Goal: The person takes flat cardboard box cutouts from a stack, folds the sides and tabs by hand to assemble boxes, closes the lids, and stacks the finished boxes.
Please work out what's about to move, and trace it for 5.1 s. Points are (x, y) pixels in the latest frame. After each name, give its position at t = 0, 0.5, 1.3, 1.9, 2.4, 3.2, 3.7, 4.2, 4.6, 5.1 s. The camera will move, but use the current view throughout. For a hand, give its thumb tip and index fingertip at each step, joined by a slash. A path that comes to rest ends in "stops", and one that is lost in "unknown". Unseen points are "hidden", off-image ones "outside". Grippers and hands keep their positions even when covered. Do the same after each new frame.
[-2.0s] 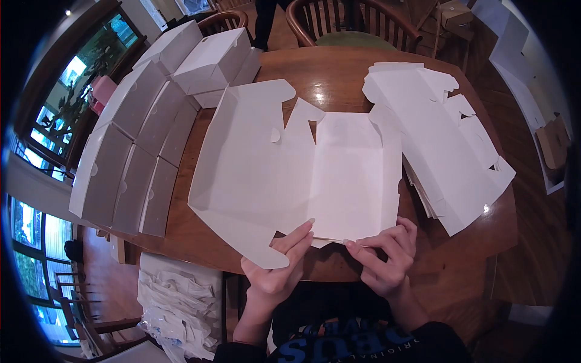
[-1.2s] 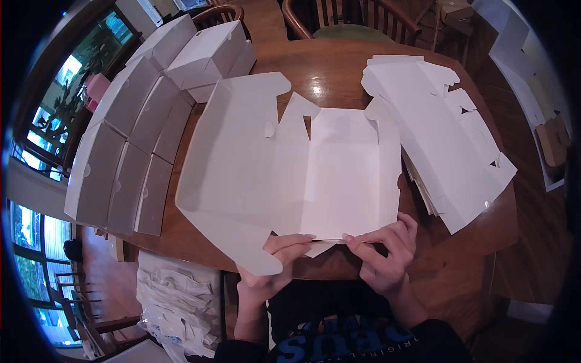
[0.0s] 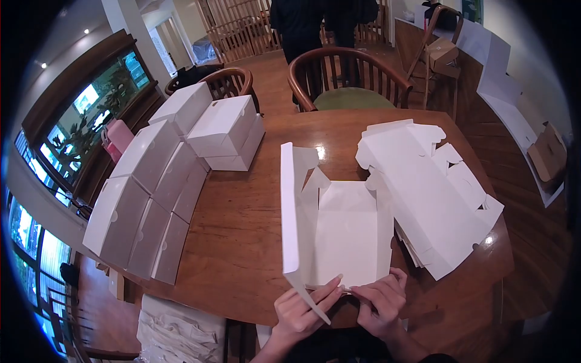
left hand: (333, 294)/(340, 285) (337, 293)/(343, 279) (348, 318)/(352, 304) (343, 321)/(355, 312) (337, 323)/(347, 313) (333, 316)/(338, 310) (331, 317)/(339, 311) (329, 315)/(340, 309) (331, 312)/(340, 304) (334, 315)/(339, 304)
right hand: (363, 291)/(353, 287) (359, 288)/(357, 284) (367, 312)/(359, 310) (359, 320)/(351, 321) (350, 327)/(344, 321) (348, 320)/(343, 315) (346, 321)/(342, 316) (346, 320)/(340, 313) (345, 315)/(340, 310) (344, 319)/(334, 312)

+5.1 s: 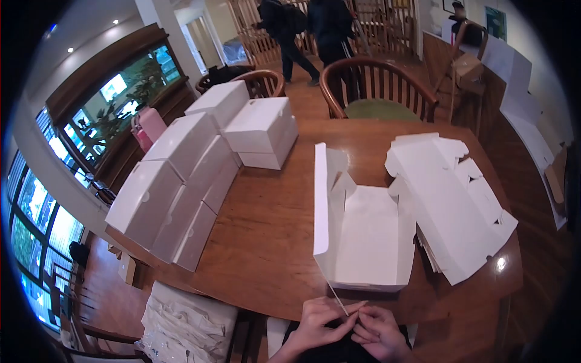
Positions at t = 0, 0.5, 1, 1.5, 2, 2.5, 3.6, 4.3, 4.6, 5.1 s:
white cardboard box with hinged lid: (350, 231) (350, 231) (350, 231) (350, 231) (325, 238) (322, 260) (335, 254) (347, 257) (350, 254) (351, 251)
left hand: (353, 312)/(360, 301) (347, 324)/(357, 310) (338, 326)/(358, 315) (391, 306)/(396, 279) (323, 308)/(307, 295) (278, 312)/(282, 294) (306, 331)/(309, 325) (284, 336)/(296, 337) (305, 334)/(312, 335) (318, 326)/(319, 306)
right hand: (363, 317)/(354, 309) (357, 323)/(348, 319) (356, 327)/(351, 321) (411, 311)/(420, 314) (406, 302)/(413, 305) (385, 292)/(396, 268) (361, 330)/(350, 315) (374, 299)/(379, 294) (368, 297)/(381, 294) (358, 320)/(371, 301)

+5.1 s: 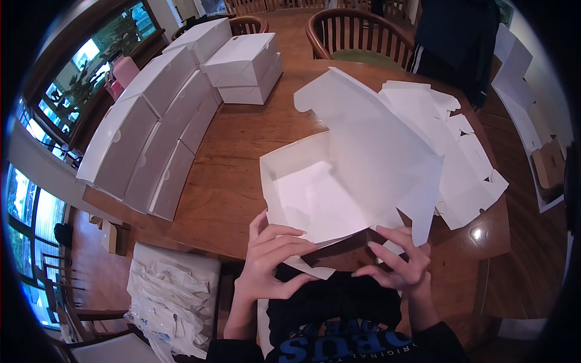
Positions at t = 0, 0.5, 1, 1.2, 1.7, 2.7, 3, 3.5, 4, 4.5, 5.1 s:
white cardboard box with hinged lid: (347, 184) (356, 192) (360, 187) (361, 186) (361, 186) (364, 187) (365, 187) (366, 187) (363, 185) (365, 185) (358, 188)
left hand: (313, 272)/(314, 247) (319, 248)/(306, 250) (325, 240)/(323, 236) (325, 239)/(327, 237) (328, 242)/(330, 241) (325, 247)/(337, 245) (326, 248)/(337, 245) (328, 247)/(339, 245) (334, 244)/(340, 244) (339, 245)/(342, 243) (312, 290)/(317, 272)
right hand: (357, 264)/(373, 240) (388, 264)/(384, 262) (387, 256)/(382, 252) (384, 248)/(381, 245) (392, 239)/(385, 231) (384, 243)/(378, 233) (380, 248)/(374, 239) (379, 247)/(368, 244) (365, 248)/(359, 240) (368, 252)/(358, 237) (369, 249)/(357, 234)

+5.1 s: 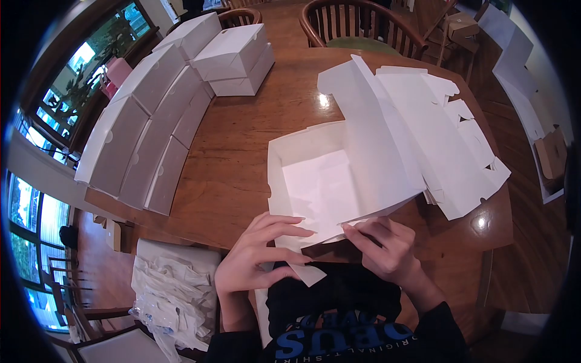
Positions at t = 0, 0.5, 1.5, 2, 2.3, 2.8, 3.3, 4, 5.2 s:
white cardboard box with hinged lid: (345, 176) (341, 174) (343, 169) (343, 165) (347, 163) (344, 156) (357, 165) (322, 184) (323, 209)
left hand: (301, 282)/(306, 263) (302, 235)/(293, 242) (312, 228)/(320, 228) (318, 226)/(330, 223) (320, 230)/(333, 223) (322, 226)/(338, 212) (348, 258)/(347, 239) (274, 196)/(239, 150) (251, 192)/(241, 163)
right hand: (361, 240)/(347, 225) (357, 237)/(344, 223) (355, 236)/(343, 219) (358, 233)/(345, 212) (358, 234)/(346, 212) (354, 252)/(372, 240) (377, 211)/(432, 160) (396, 214)/(395, 176) (392, 210)/(399, 180)

